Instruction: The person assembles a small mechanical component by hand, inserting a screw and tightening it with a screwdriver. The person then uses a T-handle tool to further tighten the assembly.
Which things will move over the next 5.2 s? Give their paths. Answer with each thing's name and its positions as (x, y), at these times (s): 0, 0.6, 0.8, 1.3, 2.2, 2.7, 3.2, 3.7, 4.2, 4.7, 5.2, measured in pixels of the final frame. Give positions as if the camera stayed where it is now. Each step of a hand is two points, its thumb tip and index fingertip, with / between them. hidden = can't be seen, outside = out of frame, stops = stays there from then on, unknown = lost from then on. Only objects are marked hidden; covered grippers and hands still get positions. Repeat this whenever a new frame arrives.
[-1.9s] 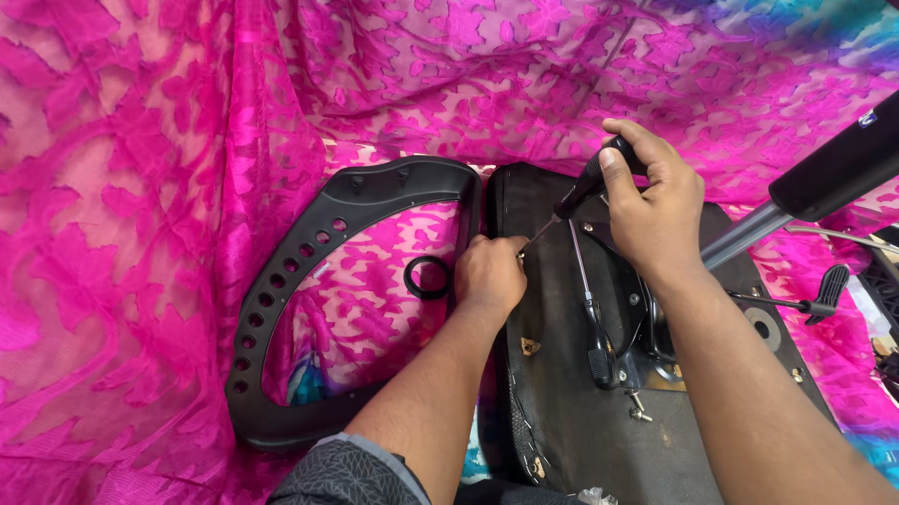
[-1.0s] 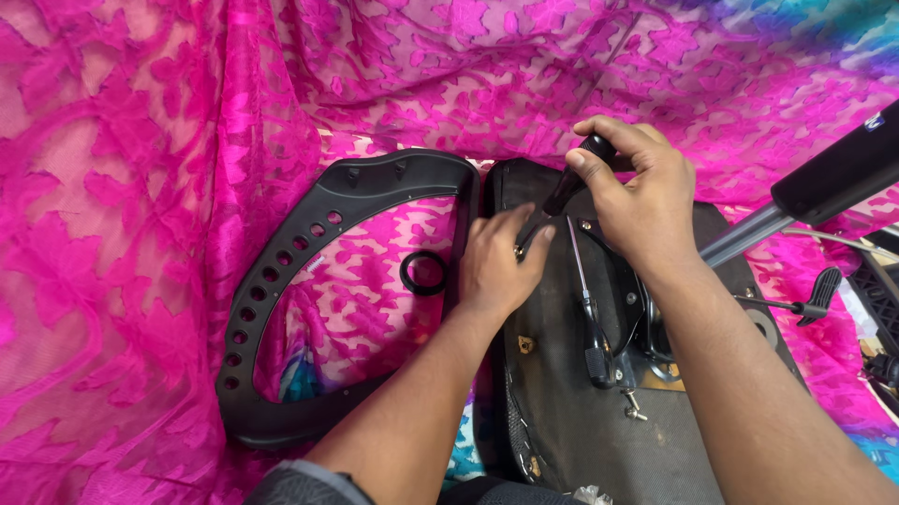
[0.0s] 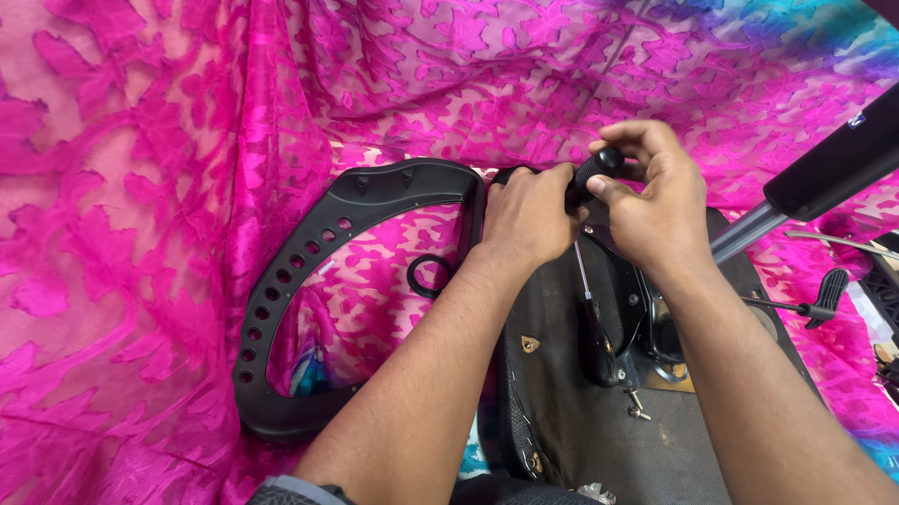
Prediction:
left hand: (587, 217)/(572, 184) (587, 213)/(568, 186) (587, 213)/(568, 185) (574, 213)/(563, 188) (570, 216)/(561, 187) (583, 219)/(560, 194) (581, 220)/(560, 201) (585, 209)/(569, 173) (571, 208)/(555, 191) (587, 204)/(568, 171) (582, 213)/(564, 187)
right hand: (590, 184)/(600, 138) (597, 163)/(608, 134) (592, 163)/(607, 136) (594, 163)/(608, 133) (589, 165)/(602, 130) (579, 166)/(595, 145) (591, 171)/(602, 143) (579, 161)/(589, 137) (590, 158)/(593, 130) (577, 153)/(584, 138) (583, 154)/(604, 149)

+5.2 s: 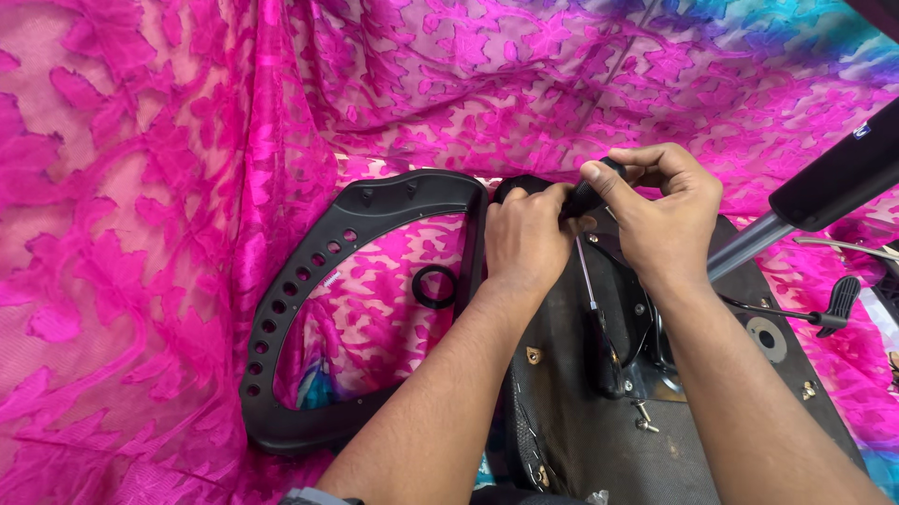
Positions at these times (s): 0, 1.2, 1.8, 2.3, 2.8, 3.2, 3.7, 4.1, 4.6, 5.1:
left hand: (590, 223)/(571, 197) (586, 230)/(567, 198) (582, 222)/(566, 196) (573, 230)/(561, 200) (577, 237)/(567, 202) (574, 232)/(558, 203) (577, 238)/(564, 197) (569, 232)/(553, 203) (577, 239)/(569, 210) (583, 225)/(571, 195)
right hand: (590, 165)/(611, 160) (591, 168)/(609, 154) (605, 172)/(615, 147) (582, 178)/(602, 155) (581, 177)/(597, 159) (582, 179)/(607, 154) (581, 176)/(596, 154) (589, 182)/(586, 154) (594, 178)/(605, 172) (603, 171)/(612, 148)

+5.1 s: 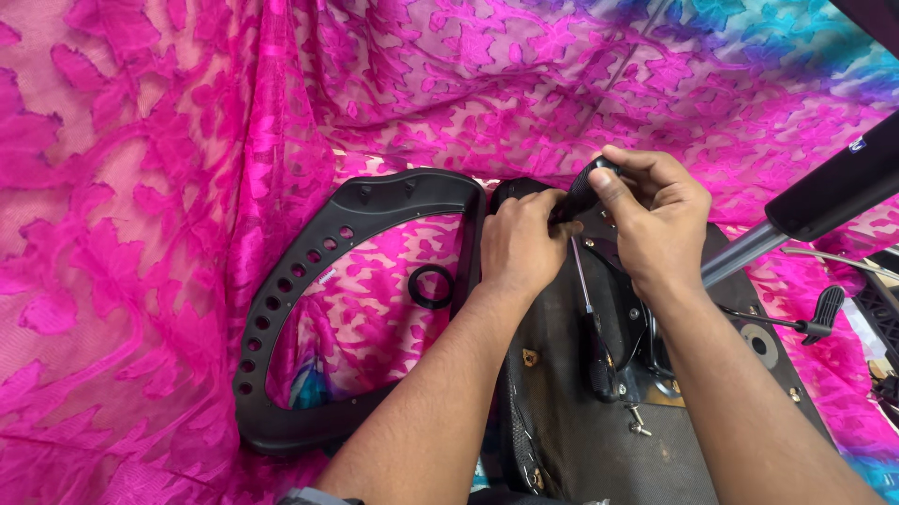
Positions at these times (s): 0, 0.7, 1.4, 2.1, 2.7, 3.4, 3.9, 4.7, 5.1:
left hand: (577, 227)/(566, 197) (575, 235)/(563, 212) (573, 238)/(547, 202) (577, 231)/(557, 211) (579, 227)/(561, 208) (573, 229)/(557, 203) (591, 235)/(565, 208) (591, 230)/(577, 188) (589, 229)/(580, 176)
right hand: (599, 174)/(608, 152) (598, 178)/(602, 154) (577, 186)/(590, 160) (586, 171)/(603, 144) (597, 180)/(613, 144) (584, 179)/(590, 146) (592, 178)/(604, 155) (605, 186)/(622, 162) (601, 179)/(614, 156)

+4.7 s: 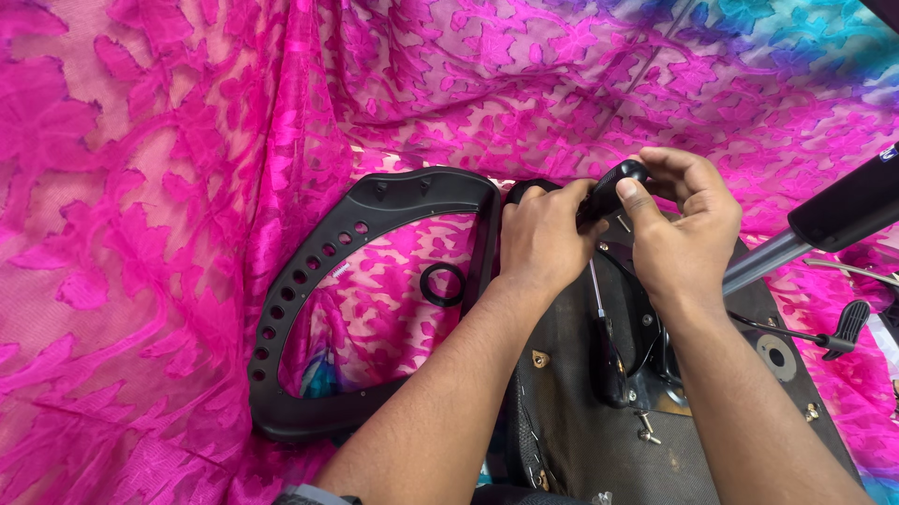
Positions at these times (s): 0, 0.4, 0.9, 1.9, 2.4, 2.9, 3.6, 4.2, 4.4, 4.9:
black-handled screwdriver: (600, 199) (598, 200) (597, 202) (594, 202) (590, 200) (596, 202) (603, 197) (600, 192) (603, 181) (606, 185)
left hand: (606, 228)/(593, 185) (604, 227)/(597, 173) (606, 229)/(595, 184) (600, 229)/(588, 196) (597, 229)/(578, 196) (614, 224)/(604, 176) (607, 226)/(592, 187) (575, 208)/(596, 170) (590, 207)/(599, 163) (603, 218)/(595, 188)
right hand: (623, 182)/(641, 158) (619, 176)/(633, 153) (615, 175)/(631, 158) (617, 177)/(634, 158) (606, 177)/(623, 157) (619, 177)/(627, 158) (624, 174)/(647, 152) (620, 162)/(634, 137) (631, 160)/(627, 136) (623, 169)/(643, 138)

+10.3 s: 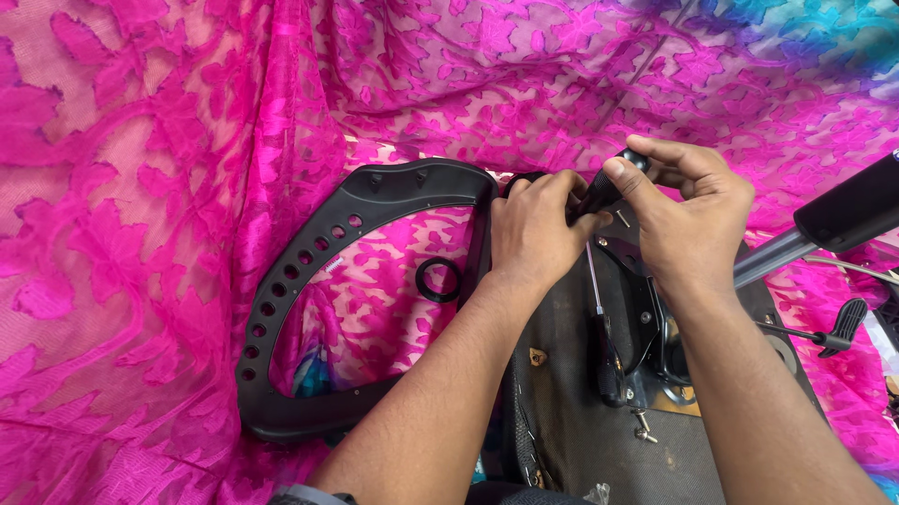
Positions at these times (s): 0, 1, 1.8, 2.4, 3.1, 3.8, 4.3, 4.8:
black-handled screwdriver: (598, 194) (594, 199) (598, 200) (599, 199) (616, 221) (668, 225) (654, 239) (629, 225)
left hand: (608, 224)/(579, 199) (598, 228)/(584, 204) (598, 230)/(581, 202) (598, 229)/(588, 199) (591, 252)/(577, 202) (540, 264)/(546, 250) (544, 271)/(545, 246) (546, 267)/(538, 258)
right hand: (614, 167)/(630, 142) (610, 180)/(615, 149) (622, 183)/(637, 150) (621, 183)/(638, 150) (620, 207)/(649, 187) (719, 213)/(753, 178) (690, 228)/(720, 200) (662, 213)/(687, 181)

